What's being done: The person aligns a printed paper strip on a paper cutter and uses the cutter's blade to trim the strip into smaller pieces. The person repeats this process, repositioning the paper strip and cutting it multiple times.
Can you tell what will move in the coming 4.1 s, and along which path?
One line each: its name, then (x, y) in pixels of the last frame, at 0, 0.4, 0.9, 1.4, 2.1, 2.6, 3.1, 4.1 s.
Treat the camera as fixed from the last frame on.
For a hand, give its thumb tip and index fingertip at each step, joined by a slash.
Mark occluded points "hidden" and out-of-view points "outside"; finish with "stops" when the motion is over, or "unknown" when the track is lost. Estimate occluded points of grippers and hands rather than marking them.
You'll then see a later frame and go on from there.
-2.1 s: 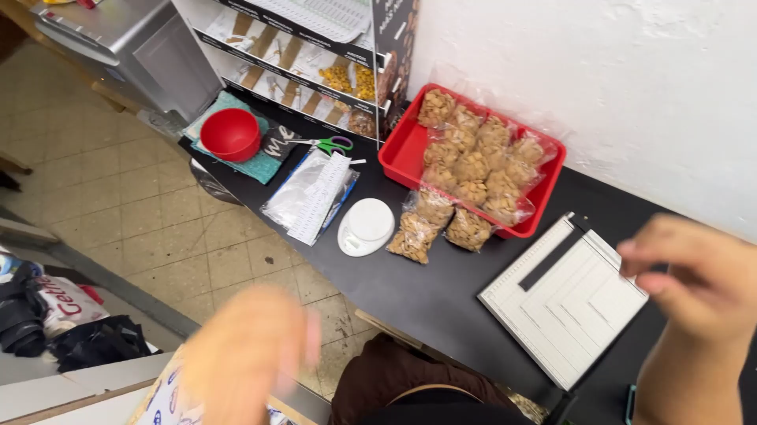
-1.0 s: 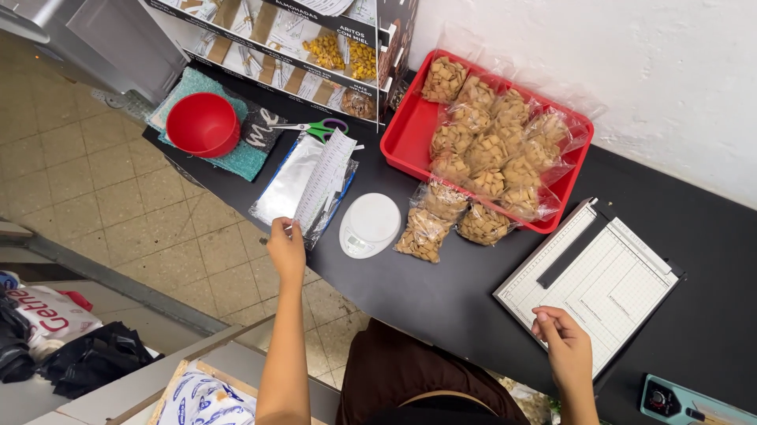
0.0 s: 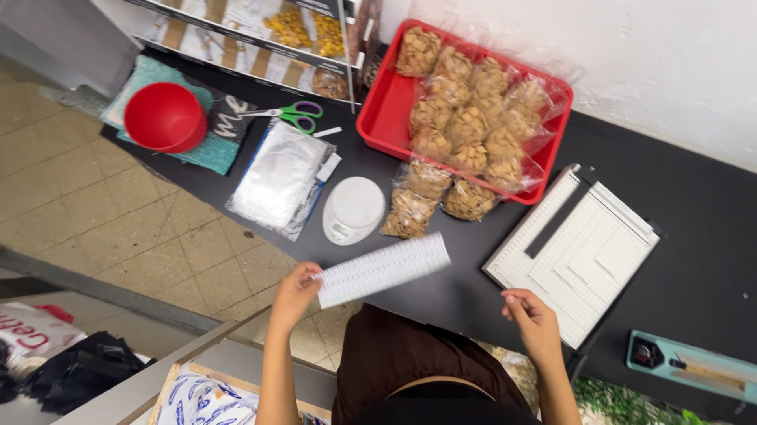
long printed label strip: (383, 270) (405, 277) (416, 265) stops
long printed label strip: (381, 274) (404, 280) (414, 267) stops
narrow white paper label: (310, 202) (310, 202) (335, 205) (358, 208) (471, 256) (460, 249) (434, 245) (419, 236)
small white printed paper piece: (329, 166) (329, 166) (329, 166) (329, 166) (329, 166) (329, 166) (328, 170) (464, 298)
left hand: (320, 281)/(322, 275) (350, 272)/(355, 262) (308, 192)/(303, 182) (353, 200)/(360, 198) (468, 254)/(475, 249) (425, 237)/(434, 237) (333, 176)/(327, 170) (471, 281)/(472, 288)
right hand: (509, 297)/(500, 295) (522, 303)/(513, 301) (541, 325)/(532, 322) (545, 328)/(536, 323) (481, 269)/(476, 275) (479, 259)/(476, 267) (450, 245)/(454, 242) (527, 300)/(527, 278)

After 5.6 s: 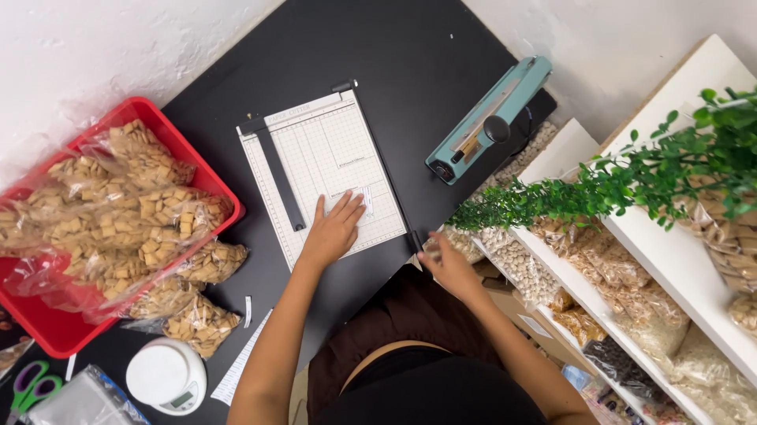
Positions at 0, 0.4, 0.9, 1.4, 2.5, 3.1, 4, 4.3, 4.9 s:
small white printed paper piece: (363, 201) (385, 195) (397, 193) stops
left hand: (355, 228)/(366, 207) (380, 225)/(386, 204) (386, 220)/(394, 199) stops

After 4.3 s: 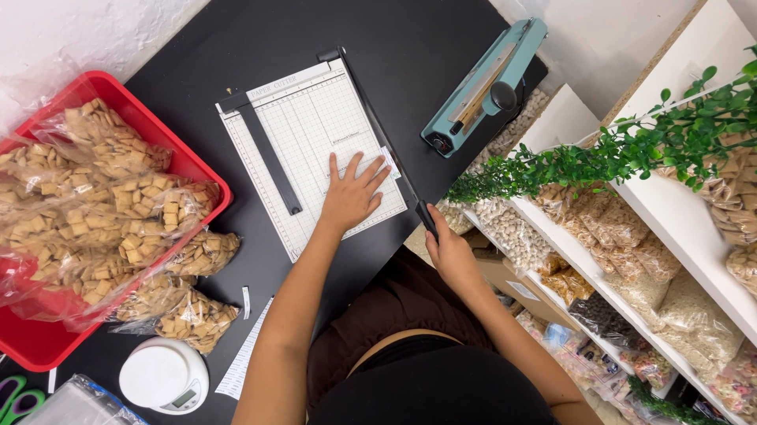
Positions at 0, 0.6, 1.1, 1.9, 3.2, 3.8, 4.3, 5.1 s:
small white printed paper piece: (389, 163) (389, 164) (388, 164) (388, 164) (388, 165) (383, 167) (377, 173) (348, 236)
small white paper slip: hidden hidden hidden hidden hidden (392, 157) (392, 157) (414, 197)
left hand: (380, 193)/(389, 168) (380, 193)/(389, 168) (381, 193)/(389, 168) (381, 193)/(389, 168) (381, 194)/(389, 168) (381, 194)/(390, 169) (378, 198)/(384, 177) (344, 245)/(348, 235)
right hand: (428, 234)/(429, 207) (428, 235)/(429, 207) (427, 234)/(429, 206) (428, 235)/(429, 207) (423, 237)/(426, 212) (418, 238)/(421, 212) (432, 211)/(424, 197) (426, 208)/(411, 185)

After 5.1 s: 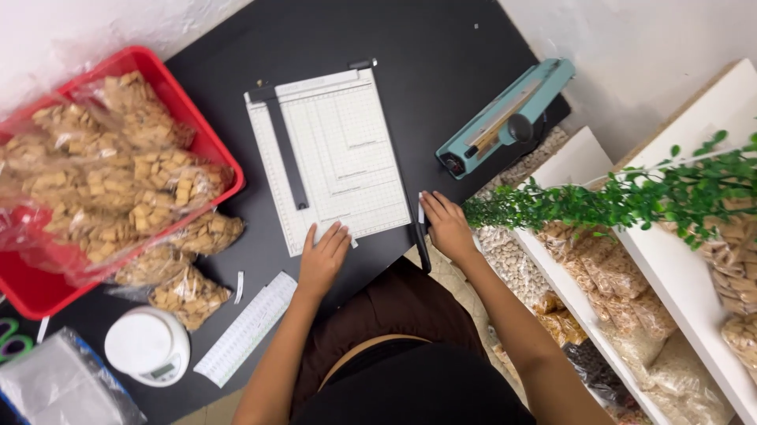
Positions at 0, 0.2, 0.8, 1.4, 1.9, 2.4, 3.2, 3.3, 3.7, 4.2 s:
long printed label strip: (246, 329) (246, 329) (246, 329) (246, 329) (224, 330) (234, 319) (273, 270) (295, 257) (333, 226) (342, 199)
small white printed paper piece: (351, 240) (354, 237) hidden hidden (240, 245) stops
small white paper slip: (421, 211) (423, 214) (430, 249) (269, 258) (242, 256) stops
left hand: (346, 246)/(350, 237) (349, 244)/(350, 239) (319, 238)/(320, 233) (212, 290)/(210, 279) (241, 327)/(235, 317) (246, 316)/(245, 312) (224, 293)/(218, 288) (223, 276)/(219, 270) (285, 241)/(287, 233) (373, 225)/(375, 194)
right hand: (432, 224)/(420, 199) (428, 248)/(419, 223) (428, 248)/(422, 246) (244, 269)/(239, 263) (250, 299)/(234, 285) (260, 295)/(254, 289) (313, 232)/(310, 224) (339, 220)/(337, 213) (380, 203)/(381, 185) (435, 192)/(441, 172)

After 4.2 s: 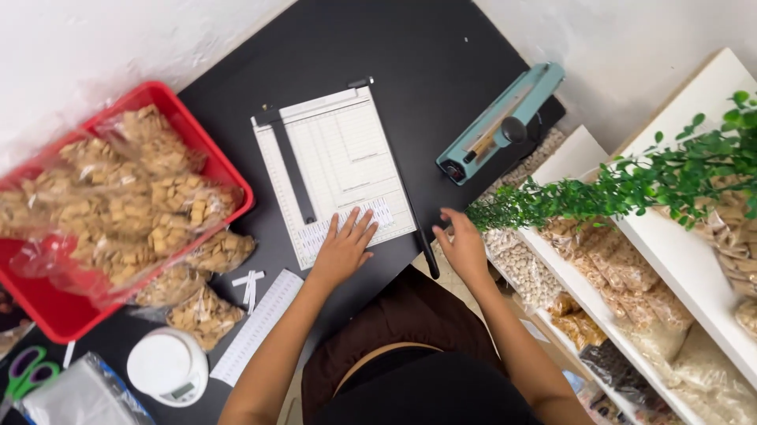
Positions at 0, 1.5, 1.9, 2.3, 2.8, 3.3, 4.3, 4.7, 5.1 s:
long printed label strip: (344, 226) (364, 195) (368, 194) stops
left hand: (370, 253)/(376, 224) (393, 225)/(397, 202) (396, 224)/(402, 200) stops
right hand: (432, 229)/(439, 211) (421, 250)/(429, 236) stops

